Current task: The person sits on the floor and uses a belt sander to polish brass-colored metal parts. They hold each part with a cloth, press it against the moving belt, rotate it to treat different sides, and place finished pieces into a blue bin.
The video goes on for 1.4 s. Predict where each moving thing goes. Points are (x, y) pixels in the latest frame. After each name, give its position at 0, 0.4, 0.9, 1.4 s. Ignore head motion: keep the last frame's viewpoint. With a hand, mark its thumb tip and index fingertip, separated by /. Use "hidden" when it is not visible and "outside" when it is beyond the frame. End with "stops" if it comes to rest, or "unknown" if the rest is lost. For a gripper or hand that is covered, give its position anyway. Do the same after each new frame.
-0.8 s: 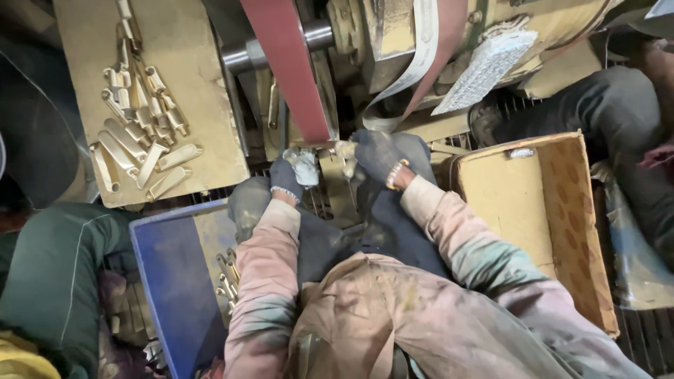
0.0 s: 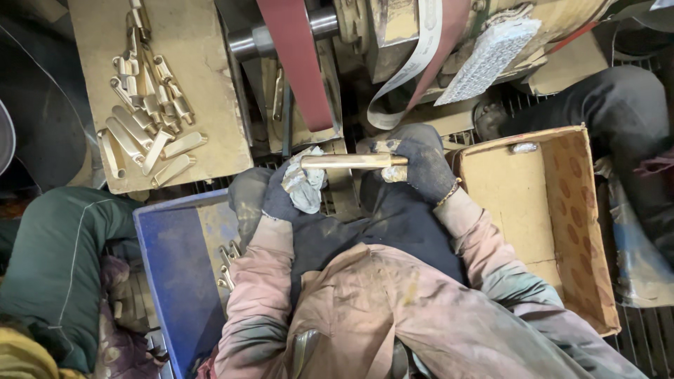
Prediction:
brass door handle: (353, 161) (354, 151) (356, 142) (341, 147)
pale blue-gray cloth: (303, 184) (314, 169) (327, 159) (308, 165)
left hand: (306, 170)/(317, 156) (309, 150)/(317, 140) (320, 146)/(325, 139) (304, 157)/(310, 154)
right hand: (381, 175)/(381, 145) (382, 164)/(388, 146) (375, 148)/(382, 148) (366, 155)/(368, 151)

